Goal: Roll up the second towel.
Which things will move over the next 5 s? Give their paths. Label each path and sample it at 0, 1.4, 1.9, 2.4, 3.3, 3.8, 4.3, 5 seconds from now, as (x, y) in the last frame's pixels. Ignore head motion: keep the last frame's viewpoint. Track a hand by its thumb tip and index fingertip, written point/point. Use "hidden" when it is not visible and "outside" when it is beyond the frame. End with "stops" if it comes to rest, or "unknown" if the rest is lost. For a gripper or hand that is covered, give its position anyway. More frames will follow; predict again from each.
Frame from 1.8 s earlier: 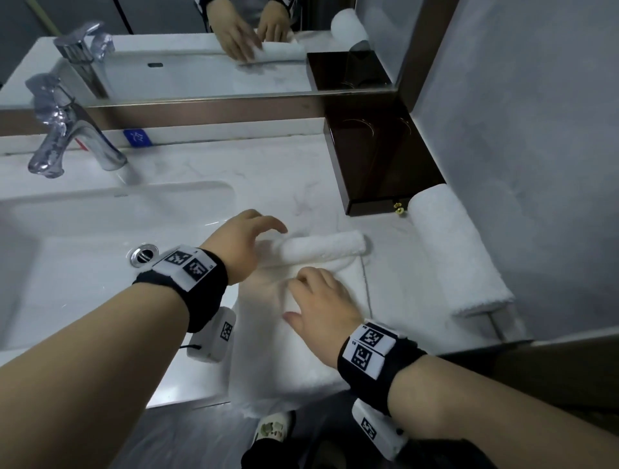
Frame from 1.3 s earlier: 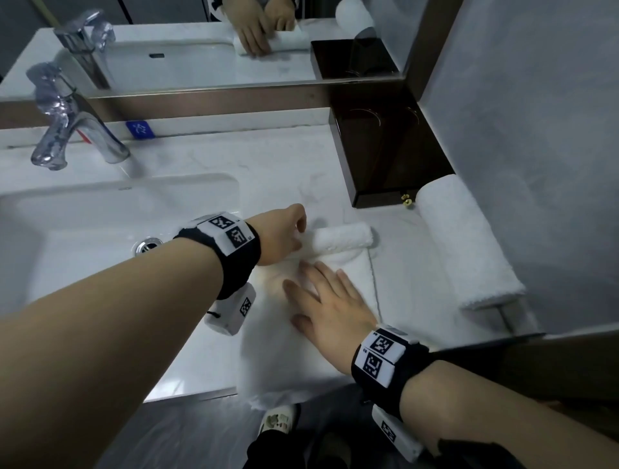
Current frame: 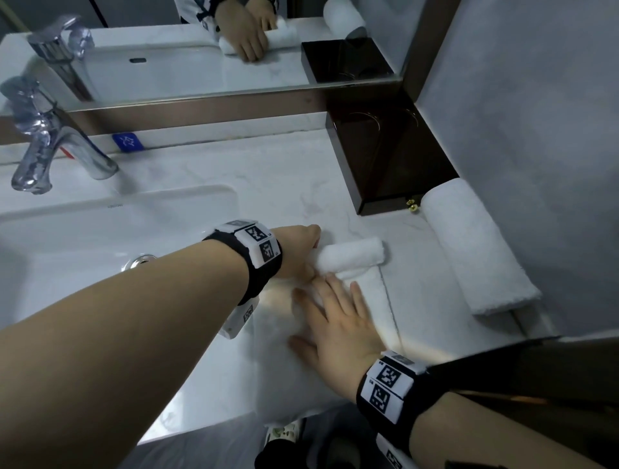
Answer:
white towel with red logo: (314, 309) (324, 319) (330, 334) (332, 341) (337, 330) (341, 336) (346, 337) (338, 337)
left hand: (312, 271)/(310, 247) (323, 277)/(325, 265) (332, 295)/(332, 274) (343, 299)/(334, 281) (323, 291)/(343, 260) (324, 309)/(355, 250) (331, 318)/(360, 258) (308, 309)/(308, 274)
right hand: (294, 339)/(301, 295) (315, 355)/(321, 300) (324, 370)/(329, 315) (325, 371)/(330, 317) (347, 395)/(349, 322) (343, 404)/(350, 321) (385, 309)/(387, 283) (378, 284)/(378, 274)

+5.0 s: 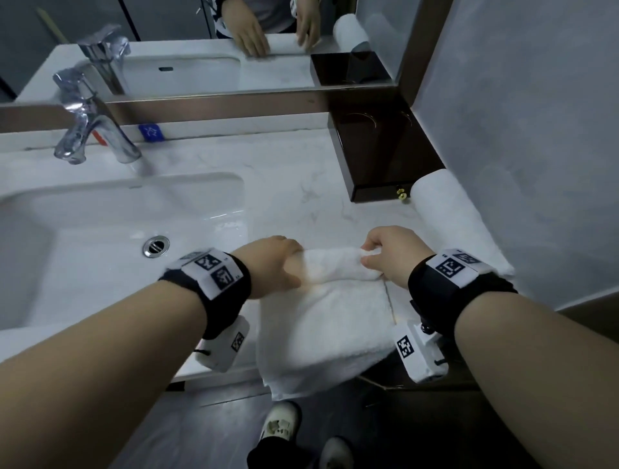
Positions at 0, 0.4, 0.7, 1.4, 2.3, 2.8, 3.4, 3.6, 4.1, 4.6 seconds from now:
white towel with red logo: (325, 305) (327, 305) (325, 300) (322, 303) (323, 315) (325, 313) (329, 293) (328, 291) (329, 295) (329, 308)
left hand: (299, 277)/(301, 249) (294, 285)/(294, 264) (298, 268)/(300, 243) (311, 295)/(327, 243) (309, 291)/(314, 248) (307, 303)/(306, 272) (315, 257)/(319, 234) (321, 257)/(319, 229) (330, 251)/(319, 238) (341, 293)/(331, 239)
right hand: (364, 257)/(365, 250) (364, 262)/(366, 254) (373, 260)/(370, 252) (387, 275)/(378, 269) (333, 288)/(344, 271) (340, 305)/(346, 272) (377, 261)/(348, 235) (375, 258)/(346, 227) (369, 268)/(344, 222) (339, 291)/(344, 238)

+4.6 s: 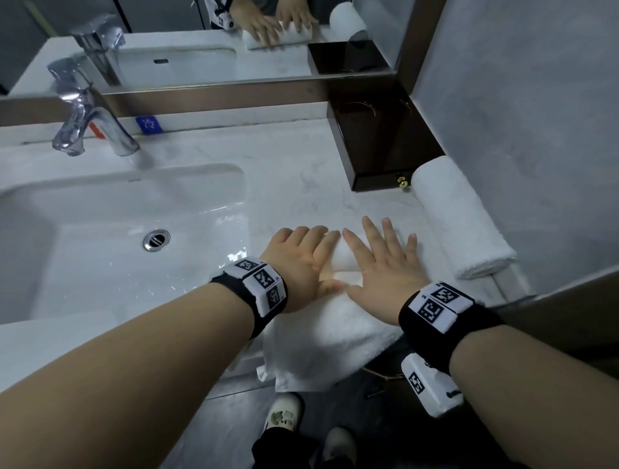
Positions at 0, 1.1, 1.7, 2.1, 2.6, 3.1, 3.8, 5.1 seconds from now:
white towel with red logo: (333, 295) (324, 296) (322, 273) (317, 274) (315, 277) (311, 274) (316, 273) (318, 268)
left hand: (344, 280)/(334, 227) (286, 296)/(274, 300) (265, 247)/(267, 260) (282, 282)/(266, 289) (269, 296)/(257, 293) (253, 324)/(255, 328) (280, 267)/(268, 277) (264, 248)/(265, 239)
right hand: (342, 279)/(347, 226) (337, 271)/(340, 243) (333, 243)/(335, 221) (333, 246)/(335, 221) (343, 244)/(335, 223) (351, 243)/(335, 221) (355, 246)/(337, 220) (359, 256)/(336, 227)

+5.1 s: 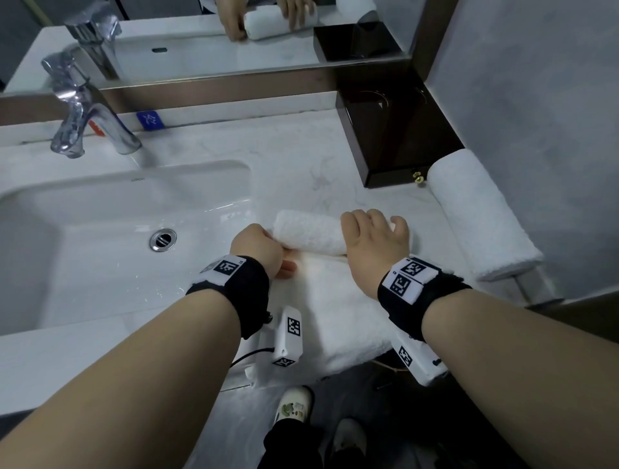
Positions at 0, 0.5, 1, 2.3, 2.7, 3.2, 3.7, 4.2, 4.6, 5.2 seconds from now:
white towel with red logo: (331, 271) (333, 269) (326, 280) (331, 272) (323, 246) (326, 250) (323, 247) (330, 236) (329, 233) (329, 228)
left hand: (273, 250)/(275, 241) (287, 214)/(291, 220) (286, 237)/(290, 227) (316, 247)/(315, 225) (303, 214)/(300, 187) (313, 210)/(298, 195) (315, 216)/(300, 195) (316, 207)/(301, 198) stops
right hand: (373, 259)/(349, 227) (383, 265)/(347, 216) (361, 254)/(337, 237) (347, 248)/(361, 212) (368, 256)/(382, 248) (385, 251)/(395, 253) (352, 272)/(357, 249) (270, 281)/(287, 266) (278, 260)/(277, 258) (267, 252)/(264, 250)

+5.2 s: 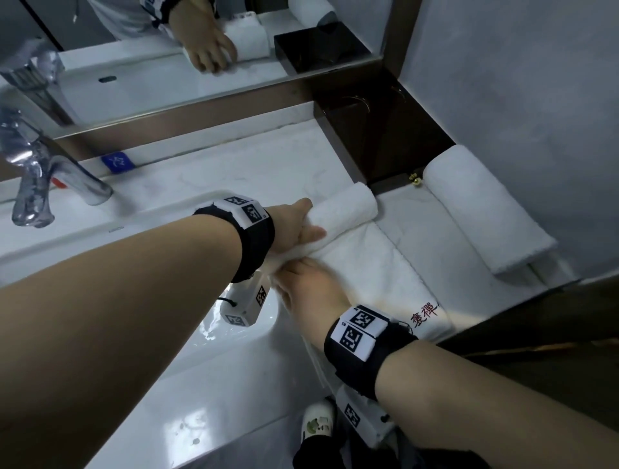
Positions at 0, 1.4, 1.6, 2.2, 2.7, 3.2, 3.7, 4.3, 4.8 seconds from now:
white towel with red logo: (340, 250) (336, 234) (334, 234) (339, 243) (342, 253) (347, 260) (357, 277) (339, 297) (327, 282)
left hand: (323, 231)/(305, 219) (320, 229)/(320, 196) (323, 228)/(326, 195) (335, 230)/(341, 200) (340, 249)/(342, 217) (352, 247)/(344, 227) (352, 271)/(356, 231) (336, 298)/(362, 239) (268, 298)/(249, 298)
right hand: (283, 288)/(278, 287) (303, 305)/(294, 263) (293, 305)/(289, 261) (322, 310)/(313, 266) (319, 325)/(317, 275) (319, 329)/(319, 279) (337, 352)/(320, 312) (370, 276)/(370, 241) (366, 261)/(369, 233)

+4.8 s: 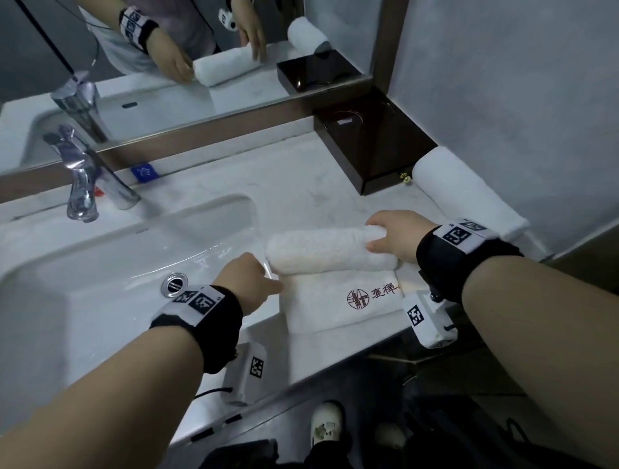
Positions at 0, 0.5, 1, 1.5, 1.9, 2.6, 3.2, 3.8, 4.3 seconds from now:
white towel with red logo: (332, 265) (332, 265) (330, 262) (330, 260) (330, 257) (331, 256) (334, 250) (337, 244) (339, 243)
left hand: (280, 280)/(264, 281) (300, 305)/(281, 312) (285, 283)/(275, 304) (286, 277)/(277, 285) (279, 272)/(268, 272) (283, 263)/(271, 252) (281, 248)/(282, 244) (289, 221)/(280, 226) (295, 209)/(284, 227)
right hand: (365, 245)/(368, 223) (366, 245)/(368, 224) (366, 245)/(366, 223) (368, 246)/(366, 226) (366, 251)/(365, 226) (368, 251)/(386, 238) (377, 248)/(383, 254) (397, 244)/(392, 242) (392, 245)/(391, 243)

